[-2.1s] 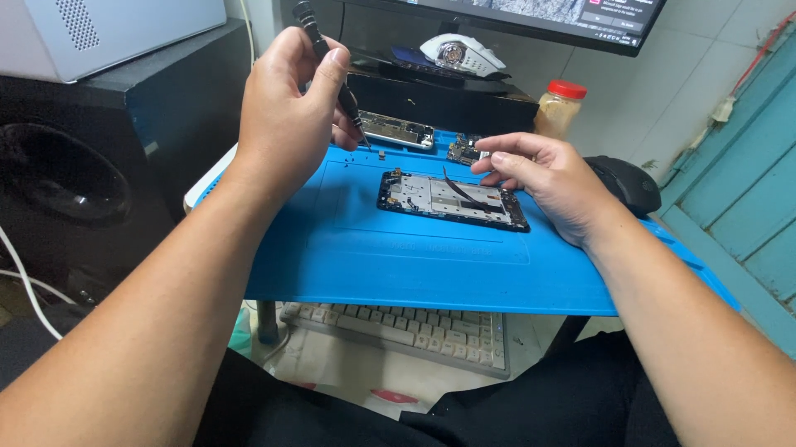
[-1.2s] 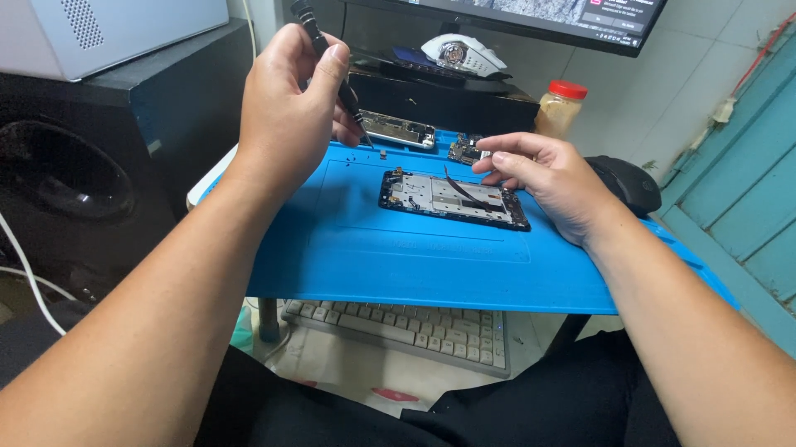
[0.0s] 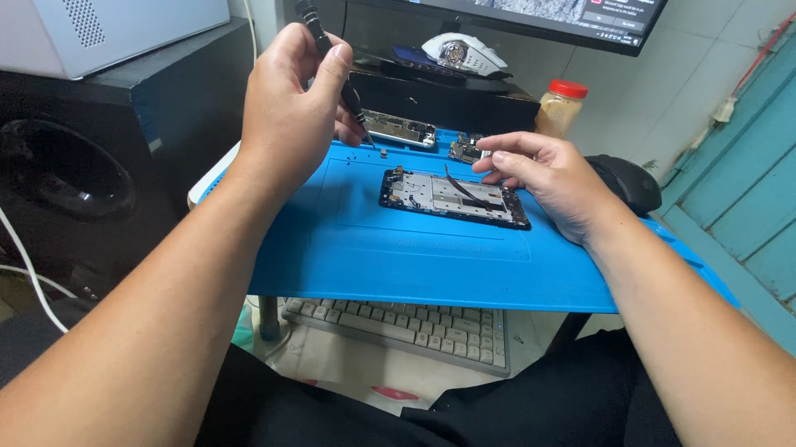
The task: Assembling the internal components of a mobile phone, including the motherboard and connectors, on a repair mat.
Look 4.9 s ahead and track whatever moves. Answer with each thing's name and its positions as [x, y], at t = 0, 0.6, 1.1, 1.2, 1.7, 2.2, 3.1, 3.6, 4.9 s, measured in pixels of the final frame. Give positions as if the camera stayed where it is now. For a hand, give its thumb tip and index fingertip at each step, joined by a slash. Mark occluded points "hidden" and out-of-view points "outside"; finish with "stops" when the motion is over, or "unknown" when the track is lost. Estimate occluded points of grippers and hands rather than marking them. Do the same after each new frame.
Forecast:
black precision screwdriver: [343, 79] [344, 79] [344, 81] [344, 81] [345, 80] [344, 79] [340, 80] [336, 47] [343, 111]
phone motherboard: [469, 149] [469, 149] [469, 149] [469, 149] [469, 149] [469, 149] [475, 149] [483, 103] [388, 147]
left hand: [347, 47]/[344, 64] [348, 47]/[345, 64] [348, 49]/[347, 60] [348, 49]/[347, 59] [348, 49]/[347, 60] [348, 50]/[347, 57] [343, 48]/[345, 59] [349, 60]/[367, 60] [386, 164]/[372, 142]
right hand: [497, 156]/[478, 145] [495, 156]/[477, 146] [495, 157]/[476, 146] [497, 157]/[476, 147] [495, 156]/[476, 146] [495, 156]/[476, 146] [477, 154]/[494, 142] [499, 85]/[494, 64] [466, 113]/[453, 116]

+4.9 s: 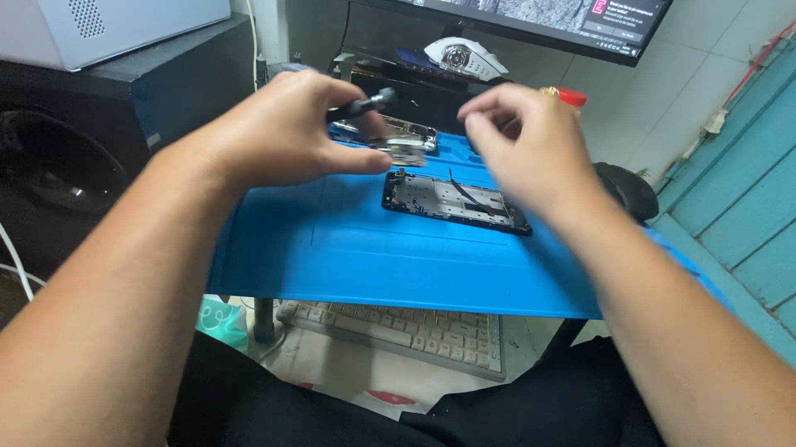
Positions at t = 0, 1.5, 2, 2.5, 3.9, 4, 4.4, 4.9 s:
black precision screwdriver: [348, 110] [368, 153] [367, 164] [361, 162] [355, 109] [363, 111] [381, 119] [388, 123]
phone frame with black flex cable: [455, 202] [455, 202] [455, 202] [455, 202] [472, 212] [469, 200] [452, 184] [452, 199]
phone motherboard: [393, 148] [415, 191] [416, 192] [415, 193] [434, 172] [437, 148] [442, 130] [450, 145]
left hand: [391, 165]/[376, 143] [403, 205]/[399, 182] [405, 207]/[397, 161] [398, 199]/[392, 167] [393, 128]/[389, 138] [413, 130]/[398, 141] [421, 144]/[418, 142] [421, 142]/[422, 142]
right hand: [472, 116]/[458, 119] [442, 232]/[421, 215] [443, 233]/[421, 216] [441, 232]/[424, 215] [425, 202]/[440, 153] [420, 176]/[424, 166] [405, 159]/[450, 133] [445, 145]/[444, 145]

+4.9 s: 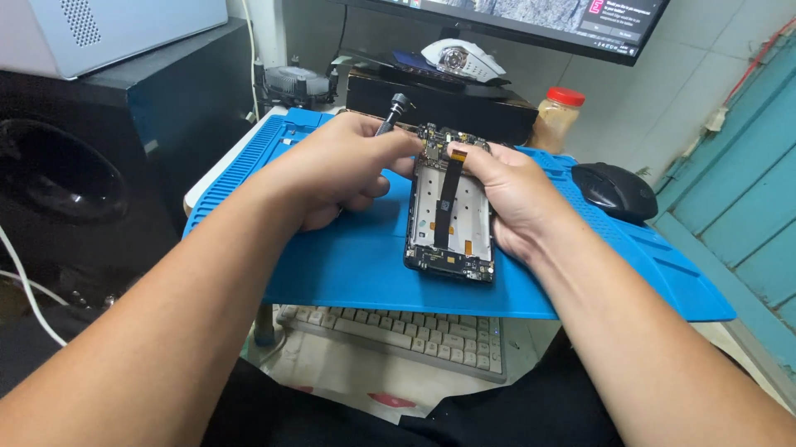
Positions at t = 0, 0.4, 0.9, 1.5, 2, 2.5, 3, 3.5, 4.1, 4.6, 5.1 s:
black precision screwdriver: [384, 128] [382, 129] [384, 131] [377, 132] [382, 129] [383, 129] [374, 120] [371, 122] [369, 123] [371, 124] [362, 121]
phone frame with black flex cable: [450, 202] [450, 207] [450, 210] [453, 211] [454, 212] [454, 212] [434, 200] [412, 209] [397, 222] [391, 228] [390, 223]
phone motherboard: [448, 149] [449, 150] [449, 152] [449, 151] [451, 153] [450, 153] [436, 142] [415, 150] [411, 157] stops
left hand: [417, 146]/[419, 147] [424, 150]/[422, 160] [423, 156]/[410, 166] [429, 153]/[416, 164] [425, 158]/[418, 163] [426, 159]/[419, 159] [397, 142]/[399, 162] [435, 172]/[403, 141] [429, 178]/[405, 147] [427, 190]/[409, 150] [426, 178]/[403, 146]
right hand: [443, 149]/[442, 148] [445, 152]/[446, 145] [440, 152]/[444, 145] [441, 150]/[441, 141] [432, 148]/[438, 142] [424, 152]/[440, 150] [438, 164]/[428, 137] [458, 146]/[433, 143] [443, 160]/[435, 170] [440, 177]/[427, 177] [445, 159]/[427, 164]

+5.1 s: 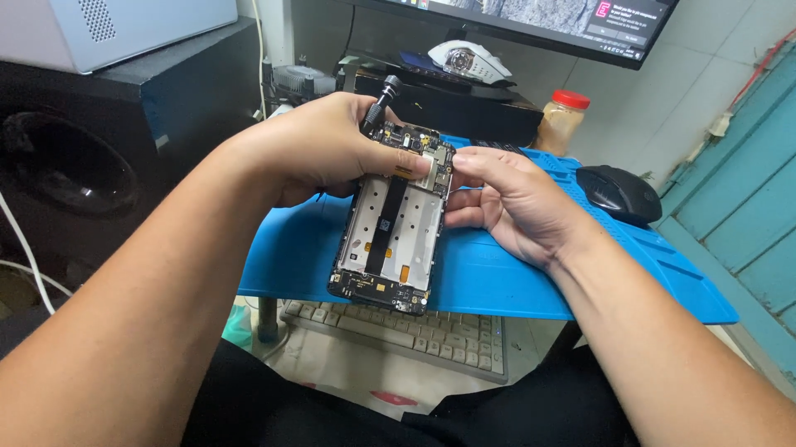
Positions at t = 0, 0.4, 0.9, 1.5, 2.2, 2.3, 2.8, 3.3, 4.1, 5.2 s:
left hand: [433, 177]/[410, 145] [439, 179]/[413, 149] [438, 182]/[413, 150] [440, 188]/[416, 155] [443, 183]/[422, 156] [444, 186]/[422, 157] [443, 181]/[419, 157] [438, 185]/[415, 157] [439, 188]/[417, 162] [444, 184]/[420, 163]
right hand: [451, 158]/[433, 163] [453, 158]/[436, 162] [448, 168]/[436, 173] [444, 181]/[435, 180] [447, 171]/[433, 171] [447, 171]/[433, 170] [457, 157]/[440, 164] [447, 172]/[436, 176] [448, 170]/[440, 178] [449, 162]/[442, 175]

